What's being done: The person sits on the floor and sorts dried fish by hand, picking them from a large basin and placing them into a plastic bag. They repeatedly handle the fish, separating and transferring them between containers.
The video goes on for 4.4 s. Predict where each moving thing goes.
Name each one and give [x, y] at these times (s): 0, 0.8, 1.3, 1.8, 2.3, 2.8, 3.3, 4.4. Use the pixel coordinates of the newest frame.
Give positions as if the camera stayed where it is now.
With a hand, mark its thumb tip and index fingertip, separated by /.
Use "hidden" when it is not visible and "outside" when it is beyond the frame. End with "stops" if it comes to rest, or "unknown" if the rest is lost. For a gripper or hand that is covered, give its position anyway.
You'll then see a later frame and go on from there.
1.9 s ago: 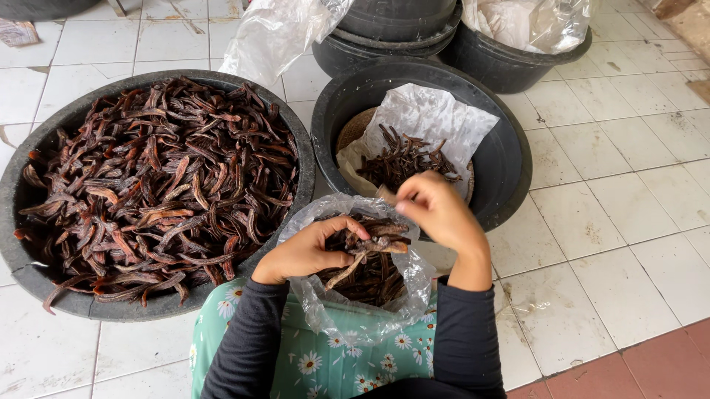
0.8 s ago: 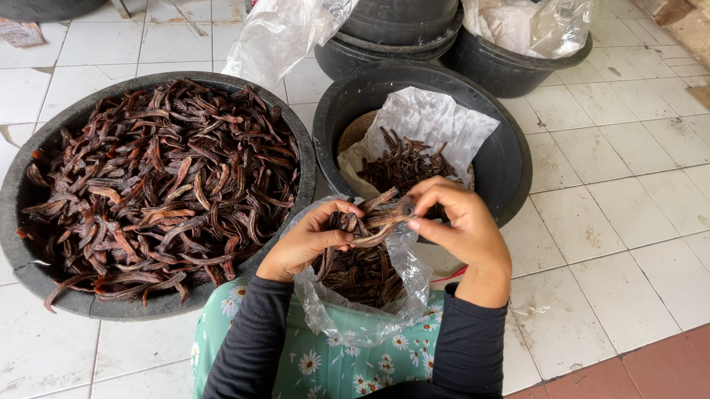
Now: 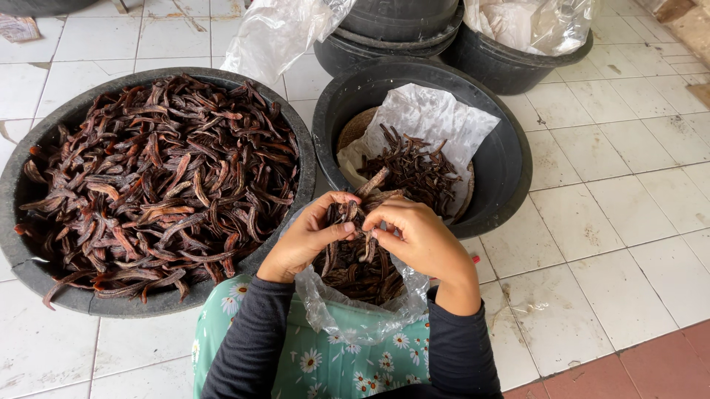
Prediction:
bunch of dried fish: [353, 211] [349, 192] [346, 188] [360, 189] [364, 187] [352, 183] [344, 185] [312, 169]
dark dried fish strip: hidden hidden hidden hidden hidden [351, 232] [352, 235] [373, 220]
left hand: [352, 225]/[356, 202] [349, 211]/[347, 193] [350, 210]/[344, 185] [361, 213]/[356, 177] [360, 211]/[356, 176] [341, 195]/[345, 168] [332, 191]/[339, 165] [312, 189]/[304, 158]
right hand: [375, 235]/[371, 227] [422, 192]/[434, 150] [410, 205]/[411, 195] [384, 201]/[385, 196] [421, 174]/[437, 144] [361, 210]/[364, 194] [365, 215]/[367, 202] [396, 237]/[398, 230]

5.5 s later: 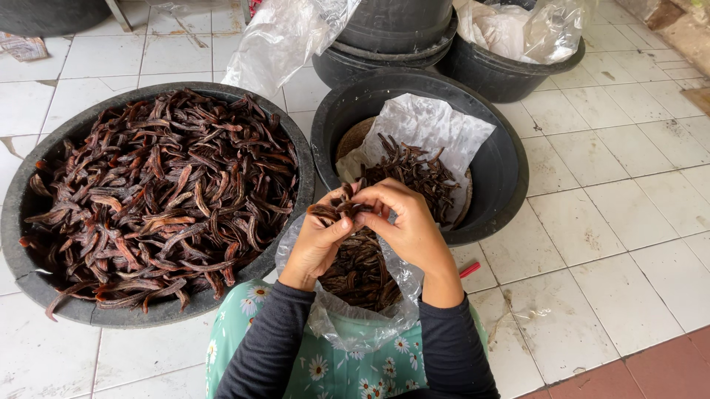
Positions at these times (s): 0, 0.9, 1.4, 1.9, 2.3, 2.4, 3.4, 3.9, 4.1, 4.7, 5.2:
bunch of dried fish: [337, 209] [329, 204] [326, 205] [319, 207] [317, 207] [317, 208] [343, 206] [319, 205] [328, 206] [337, 205] [346, 217]
thin brown dried fish: hidden hidden hidden [355, 217] [396, 155] hidden hidden hidden hidden hidden hidden
tan dried fish strip: hidden hidden hidden hidden hidden hidden hidden [391, 189] [419, 132] hidden hidden
left hand: [350, 217]/[354, 183] [325, 194]/[339, 191] [325, 194]/[337, 191] [311, 192]/[325, 186] [306, 195]/[317, 189] [310, 196]/[320, 191] [360, 218]/[363, 214] [317, 192]/[339, 183] [328, 197]/[349, 189] [354, 223]/[364, 196] [342, 213]/[359, 185]
right hand: [359, 218]/[356, 200] [369, 214]/[366, 189] [403, 195]/[422, 145] [371, 226]/[371, 215] [406, 190]/[417, 161] [398, 192]/[411, 157] [386, 206]/[388, 174] [407, 181]/[411, 163] [391, 186]/[403, 150] [393, 202]/[387, 188] [387, 215]/[382, 198]

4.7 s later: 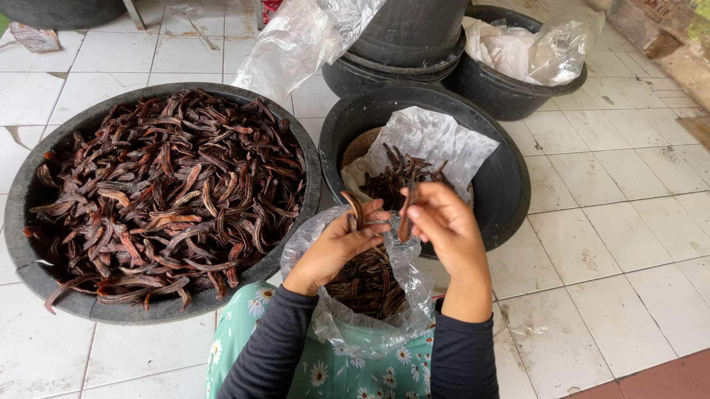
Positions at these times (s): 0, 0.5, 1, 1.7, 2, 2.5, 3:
bunch of dried fish: [354, 211] [364, 223] hidden hidden hidden hidden hidden
clear plastic bag of dried fish: [363, 283] [363, 283] [363, 283] [359, 266] stops
reddish brown dried fish: [406, 213] [396, 221] [409, 194] hidden hidden hidden hidden
left hand: [370, 229]/[381, 203] [361, 219]/[377, 192] [369, 225]/[367, 183] [350, 331]/[346, 334] [344, 313]/[345, 315] [345, 257]/[351, 210] [372, 250]/[364, 210]
right hand: [411, 210]/[405, 197] [405, 223]/[401, 206] [408, 206]/[411, 180] [369, 283]/[349, 268] [353, 298]/[343, 281] [345, 296]/[339, 282] [341, 303]/[336, 292]

